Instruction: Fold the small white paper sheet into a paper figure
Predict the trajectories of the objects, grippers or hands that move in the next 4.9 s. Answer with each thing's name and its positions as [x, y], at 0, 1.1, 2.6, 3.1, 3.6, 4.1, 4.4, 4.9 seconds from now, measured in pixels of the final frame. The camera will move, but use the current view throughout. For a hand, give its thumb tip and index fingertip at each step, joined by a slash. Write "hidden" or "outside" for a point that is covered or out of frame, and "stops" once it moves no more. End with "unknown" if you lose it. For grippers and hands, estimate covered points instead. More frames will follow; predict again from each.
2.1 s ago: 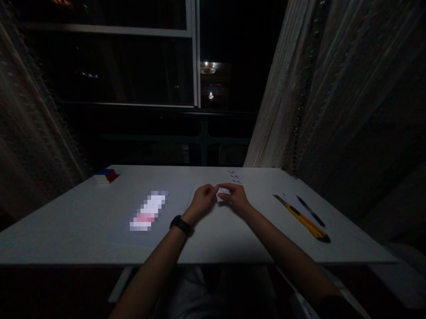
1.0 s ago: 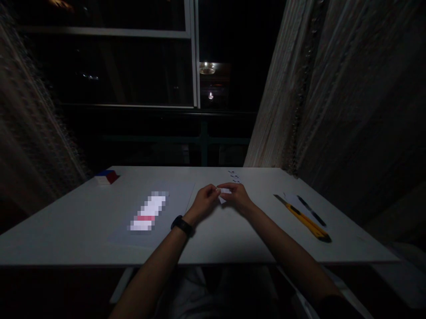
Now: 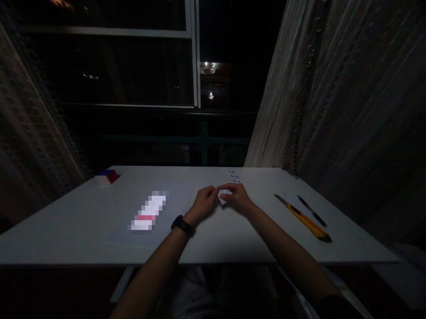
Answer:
left hand: [219, 189]/[217, 199] [219, 191]/[218, 199] [221, 193]/[222, 199] [218, 191]/[220, 195] [216, 189]/[217, 187] [218, 191]/[221, 189] [218, 191]/[219, 189] [217, 192]/[217, 190]

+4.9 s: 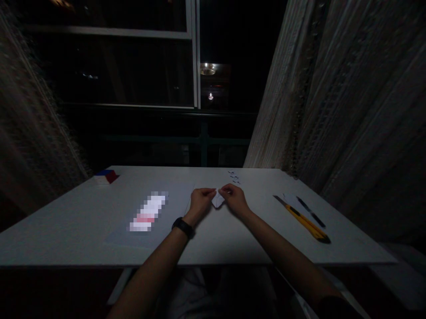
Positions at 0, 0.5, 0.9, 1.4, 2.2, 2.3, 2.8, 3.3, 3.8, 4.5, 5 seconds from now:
left hand: [217, 193]/[217, 191] [220, 195]/[219, 194] [219, 194]/[219, 198] [219, 191]/[218, 193] [219, 193]/[218, 195] [219, 192]/[217, 193] [219, 191]/[216, 191] [219, 191]/[215, 190] [218, 192]/[214, 193] [220, 193]/[214, 192] [223, 201]/[217, 198]

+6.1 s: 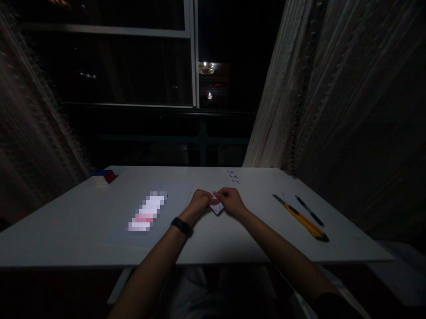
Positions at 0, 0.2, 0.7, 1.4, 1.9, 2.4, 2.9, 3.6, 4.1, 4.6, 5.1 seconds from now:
small folded white paper: [217, 206] [218, 205] [218, 204] [218, 198] [218, 197] [218, 198] [218, 197] stops
left hand: [221, 201]/[213, 204] [221, 200]/[217, 205] [218, 197]/[214, 204] [220, 194]/[219, 195] [219, 193]/[216, 195] [218, 193]/[214, 196] [219, 192]/[216, 190] [214, 189]/[211, 191] [216, 192]/[212, 195] stops
right hand: [214, 193]/[217, 198] [215, 192]/[218, 198] [216, 190]/[217, 197] [215, 204]/[216, 193] [212, 205]/[212, 195] [212, 202]/[212, 197] [213, 200]/[212, 199] [210, 201]/[214, 201] [215, 199]/[220, 201] [217, 196]/[224, 199] [215, 196]/[222, 199]

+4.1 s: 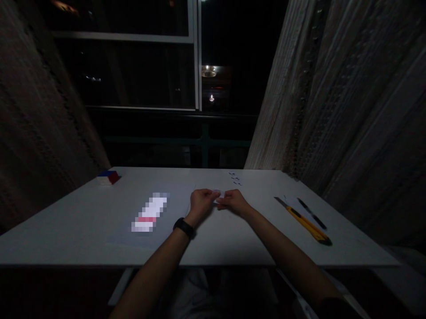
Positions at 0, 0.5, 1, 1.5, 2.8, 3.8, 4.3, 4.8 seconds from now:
small folded white paper: [219, 198] [220, 197] [219, 196] [221, 195] [220, 196] [222, 191] [220, 189] [220, 187]
left hand: [219, 194]/[215, 197] [219, 192]/[216, 195] [219, 191]/[216, 196] [218, 192]/[215, 191] [218, 191]/[216, 193] [217, 191]/[216, 188] [217, 194]/[217, 186] [216, 186]/[218, 183]
right hand: [217, 201]/[223, 202] [220, 197]/[227, 201] [218, 197]/[225, 201] [221, 197]/[223, 201] [219, 202]/[224, 200] [222, 192]/[222, 186] [222, 194]/[221, 186] [230, 191]/[223, 187]

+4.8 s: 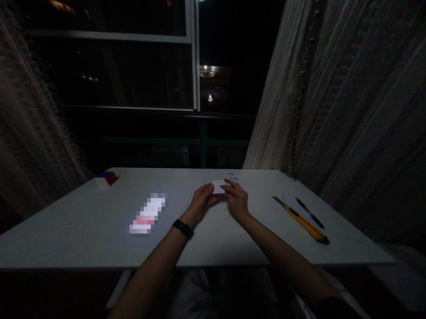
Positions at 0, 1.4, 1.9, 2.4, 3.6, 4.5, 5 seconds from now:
small folded white paper: [218, 187] [218, 194] [218, 195] [218, 197] [217, 187] stops
left hand: [213, 186]/[216, 184] [217, 193]/[215, 187] [219, 194]/[216, 192] [219, 196]/[217, 194] [220, 194]/[218, 193] [222, 196]/[219, 191] [219, 193]/[218, 193]
right hand: [227, 191]/[220, 188] [222, 199]/[220, 194] [222, 203]/[220, 197] [223, 205]/[219, 200] [221, 195]/[221, 192] [223, 190]/[225, 189] [222, 190]/[224, 190]

